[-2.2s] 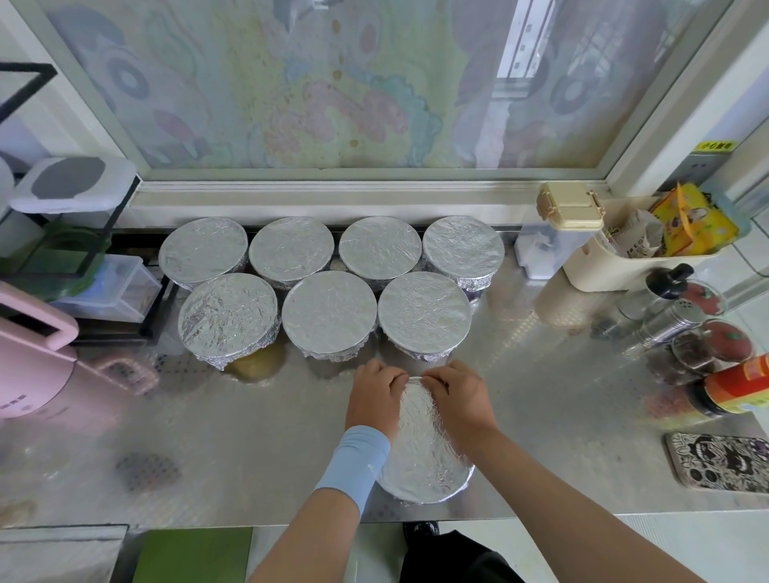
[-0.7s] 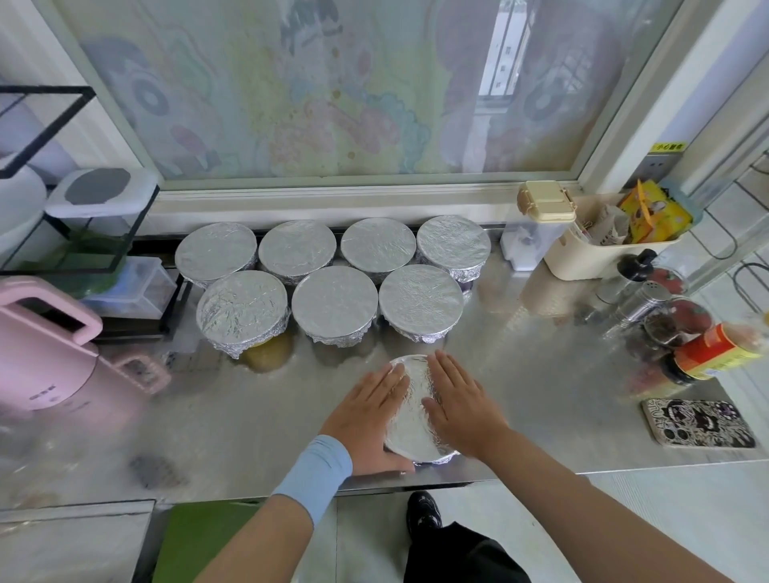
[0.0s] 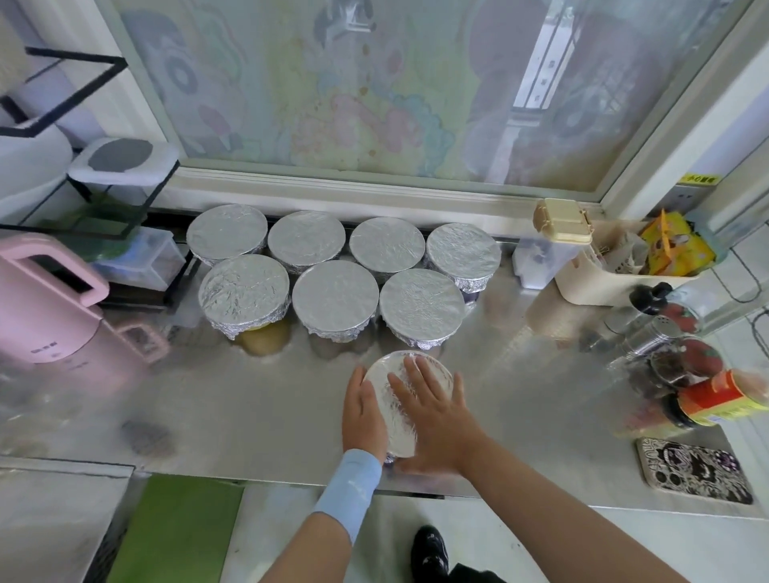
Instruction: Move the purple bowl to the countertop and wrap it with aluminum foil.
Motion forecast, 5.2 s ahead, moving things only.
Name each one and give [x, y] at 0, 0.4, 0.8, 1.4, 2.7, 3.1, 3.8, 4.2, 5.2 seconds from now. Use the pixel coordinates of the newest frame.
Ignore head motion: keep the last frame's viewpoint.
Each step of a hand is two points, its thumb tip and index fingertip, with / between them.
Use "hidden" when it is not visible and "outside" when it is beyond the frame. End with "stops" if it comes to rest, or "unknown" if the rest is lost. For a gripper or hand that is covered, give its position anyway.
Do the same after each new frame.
left hand: [363, 383]/[364, 364] [363, 375]/[374, 371] [343, 399]/[342, 388] [379, 410]/[348, 379] [370, 379]/[376, 370] [380, 349]/[383, 332] [371, 381]/[368, 359] [396, 394]/[386, 363] [401, 358]/[406, 361]
right hand: [386, 465]/[394, 374] [382, 454]/[399, 377] [397, 431]/[404, 364] [403, 450]/[420, 366] [452, 388]/[449, 374] [437, 363]/[434, 343] [428, 372]/[416, 346] [422, 375]/[416, 343] [412, 355]/[404, 357]

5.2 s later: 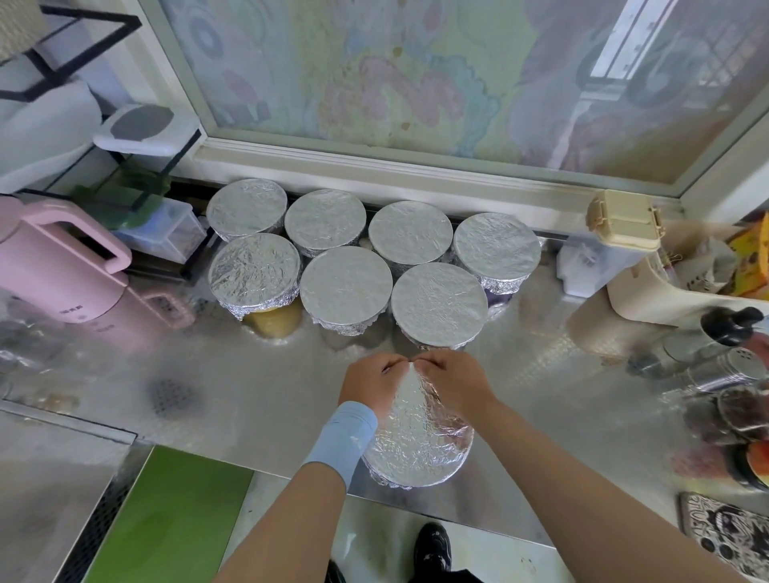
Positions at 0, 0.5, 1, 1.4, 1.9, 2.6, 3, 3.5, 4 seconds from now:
left hand: [404, 363]/[410, 367] [379, 372]/[380, 394] [410, 445]/[394, 390] [413, 487]/[366, 384] [401, 476]/[373, 386] [384, 435]/[361, 394] [370, 415]/[371, 389] [371, 376]/[392, 366] [391, 415]/[391, 373]
right hand: [418, 361]/[408, 362] [421, 363]/[411, 362] [414, 434]/[425, 389] [404, 482]/[412, 400] [399, 485]/[413, 399] [412, 440]/[435, 382] [434, 412]/[460, 371] [445, 412]/[470, 385] [418, 422]/[451, 374]

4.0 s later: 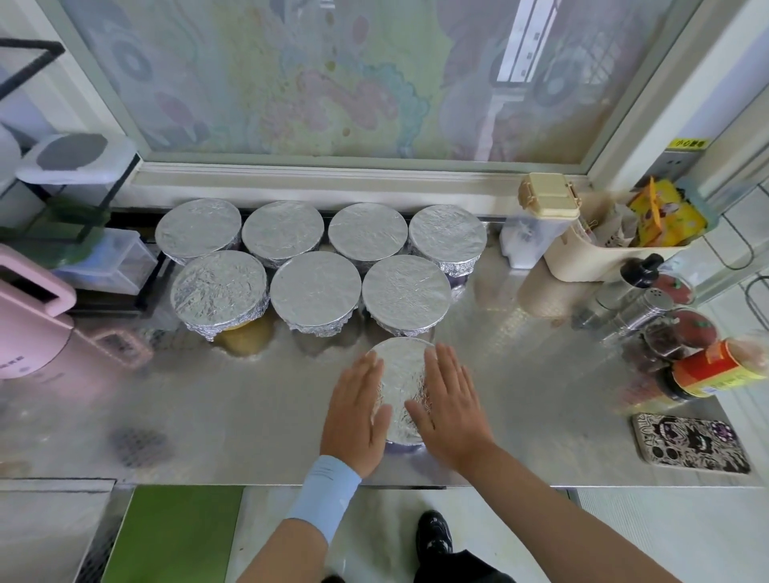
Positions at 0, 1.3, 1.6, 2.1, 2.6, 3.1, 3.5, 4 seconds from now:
foil-covered purple bowl: [402, 392] [402, 392] [405, 394] [406, 395] [403, 396] [472, 387] [509, 354] [513, 308]
left hand: [384, 396]/[376, 359] [393, 380]/[386, 341] [391, 387]/[370, 350] [398, 447]/[377, 357] [347, 404]/[350, 373] [428, 379]/[436, 366] [460, 364]/[468, 363] [472, 323]/[480, 320]
right hand: [410, 397]/[431, 350] [417, 387]/[426, 350] [423, 390]/[446, 348] [406, 451]/[443, 360] [438, 396]/[456, 347] [520, 388]/[520, 391] [555, 360]/[549, 359] [549, 317]/[545, 311]

